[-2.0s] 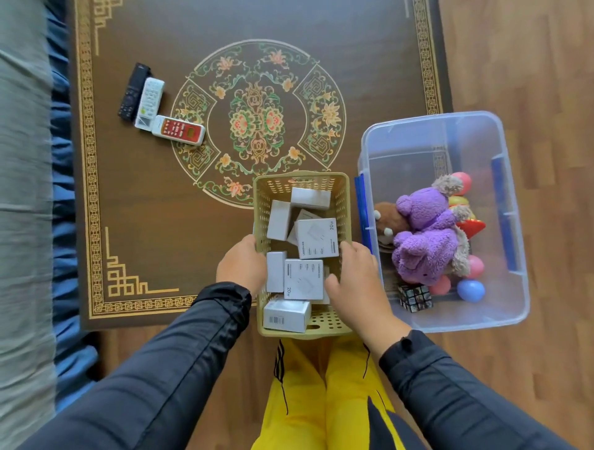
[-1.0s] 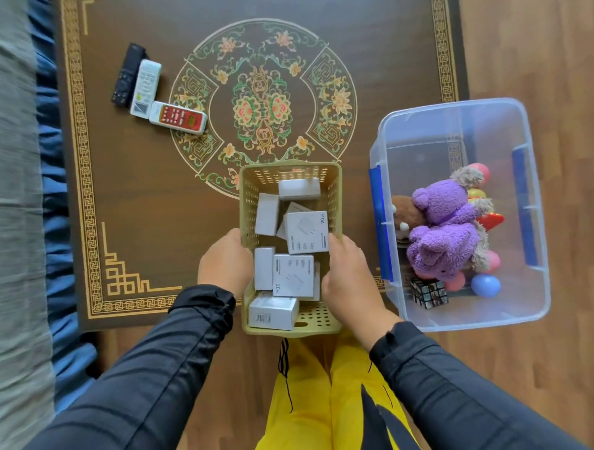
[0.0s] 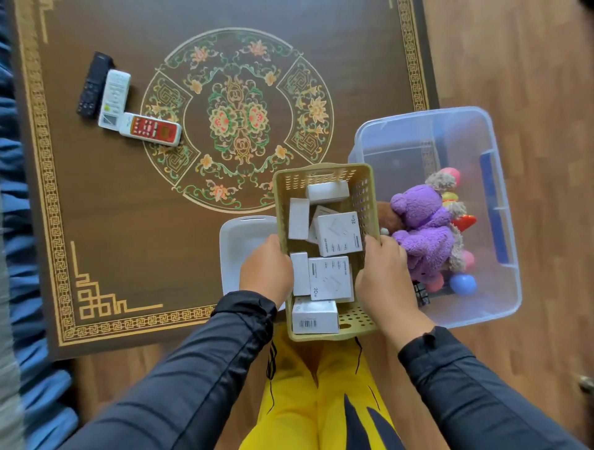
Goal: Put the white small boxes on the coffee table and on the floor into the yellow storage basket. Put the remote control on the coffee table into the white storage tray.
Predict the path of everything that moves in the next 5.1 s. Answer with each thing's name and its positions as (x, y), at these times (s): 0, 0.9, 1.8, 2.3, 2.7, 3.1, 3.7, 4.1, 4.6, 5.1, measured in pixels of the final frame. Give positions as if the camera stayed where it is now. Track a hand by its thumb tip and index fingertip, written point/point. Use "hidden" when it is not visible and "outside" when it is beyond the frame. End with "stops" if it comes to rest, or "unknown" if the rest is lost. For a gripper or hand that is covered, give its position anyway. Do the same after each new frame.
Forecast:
yellow perforated basket of white boxes: (328, 251) (320, 255) (342, 245) stops
white storage tray: (249, 255) (249, 255) (253, 268) (256, 265) (231, 245) (129, 233) outside outside outside outside
left hand: (279, 253)/(287, 250) (285, 264)/(288, 261) (226, 273)/(221, 254) (215, 260)/(223, 260) (177, 244)/(187, 249) (29, 243)/(51, 242) outside outside outside outside
right hand: (373, 268)/(364, 251) (391, 273)/(374, 245) (279, 296)/(272, 264) (251, 269)/(251, 241) (236, 248)/(232, 213) (149, 221)/(131, 195) outside outside outside outside

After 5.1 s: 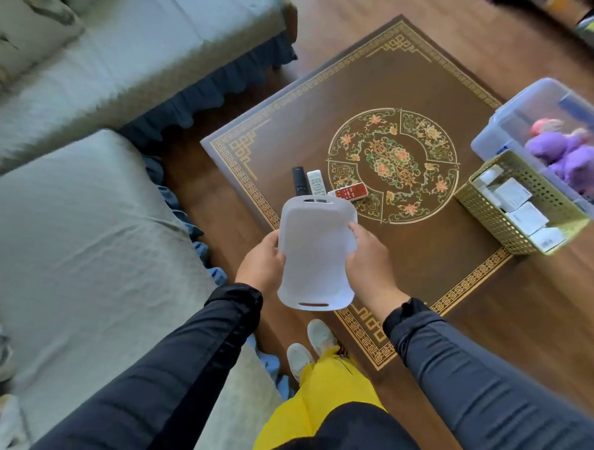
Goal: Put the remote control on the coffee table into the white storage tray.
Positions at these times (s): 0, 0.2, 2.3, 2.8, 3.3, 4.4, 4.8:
white storage tray: (316, 252) (312, 233) (269, 186) (272, 187) stops
black remote control: (300, 182) (300, 182) hidden (301, 185) (308, 172) (267, 188) (264, 186)
left hand: (283, 247)/(290, 230) (284, 225)/(290, 211) unknown
right hand: (362, 249)/(351, 220) (354, 232)/(346, 204) (292, 179)/(289, 184) (294, 192)/(305, 182) (297, 185)/(307, 180) (314, 182)/(325, 177) (313, 189)/(323, 184)

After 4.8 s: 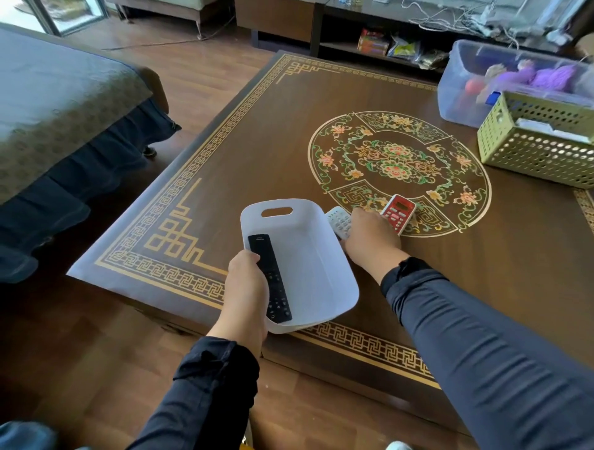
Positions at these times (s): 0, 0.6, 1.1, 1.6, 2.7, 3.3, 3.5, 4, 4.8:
white storage tray: (298, 264) (299, 271) (301, 272) (305, 274) (331, 260) (335, 258) (327, 259) (327, 240) (497, 30)
black remote control: (270, 277) (271, 283) (274, 282) (273, 282) (298, 268) (302, 268) (303, 269) (305, 252) (455, 39)
white remote control: (342, 224) (315, 267) (299, 288) (297, 289) (324, 271) (328, 272) (328, 274) (329, 249) (512, 37)
red and white remote control: (395, 216) (395, 216) (395, 216) (395, 216) (394, 214) (406, 223) (354, 248) (349, 234) (532, 36)
left hand: (250, 255)/(265, 260) (255, 259)/(268, 264) (255, 260)/(269, 265) (258, 258)/(271, 266) (284, 240)/(299, 251) (288, 240)/(304, 251) (287, 240)/(304, 252) (287, 228)/(306, 238) outside
right hand: (346, 238)/(355, 221) (326, 265)/(298, 261) (303, 292)/(275, 281) (300, 275)/(306, 259) (371, 230)/(372, 214) (390, 245)/(392, 223) (354, 283)/(338, 255) (344, 261)/(339, 234) (575, 60)/(518, 68)

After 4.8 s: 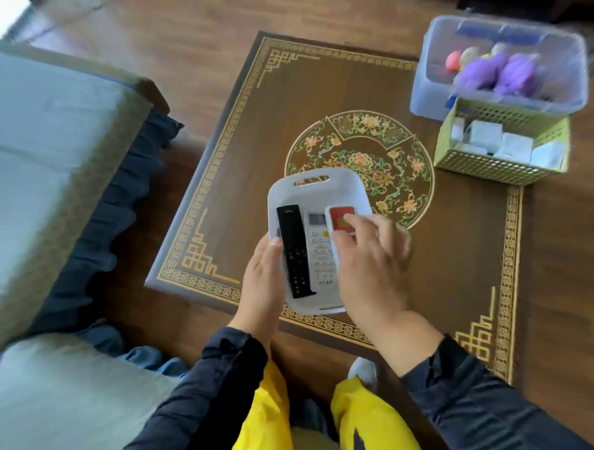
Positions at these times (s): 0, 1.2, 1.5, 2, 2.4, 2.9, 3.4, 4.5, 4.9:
white storage tray: (318, 240) (589, 292) outside outside outside outside outside (537, 196) (529, 197)
black remote control: (295, 251) (529, 315) outside outside outside outside outside (544, 214) (528, 215)
white remote control: (321, 250) (560, 299) outside outside outside outside outside (542, 199) (539, 197)
red and white remote control: (343, 232) outside outside outside outside outside outside (562, 175) (544, 181)
left hand: (279, 233)/(301, 228) (489, 315)/(507, 296) outside outside outside outside outside (546, 226)/(536, 212) (529, 223)/(526, 207)
right hand: (356, 253)/(341, 243) outside outside outside outside outside outside (564, 156)/(531, 157) (556, 148)/(523, 152)

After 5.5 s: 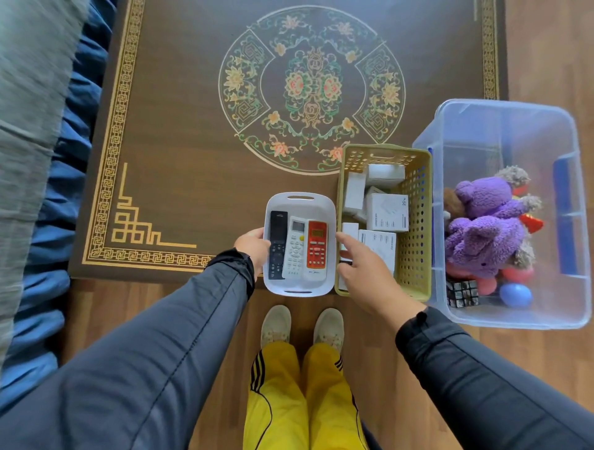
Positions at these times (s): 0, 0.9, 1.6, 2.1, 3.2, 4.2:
white storage tray: (300, 244) (303, 245) (316, 246) (309, 245) (302, 243) (301, 243)
left hand: (267, 248)/(279, 232) (272, 258)/(266, 252) (342, 282)/(337, 268) (323, 258)/(327, 247) (308, 292)/(303, 281) (298, 274)/(290, 268)
right hand: (340, 261)/(327, 233) (393, 268)/(387, 234) (475, 324)/(471, 291) (444, 274)/(431, 263) (432, 268)/(428, 259) (433, 280)/(432, 273)

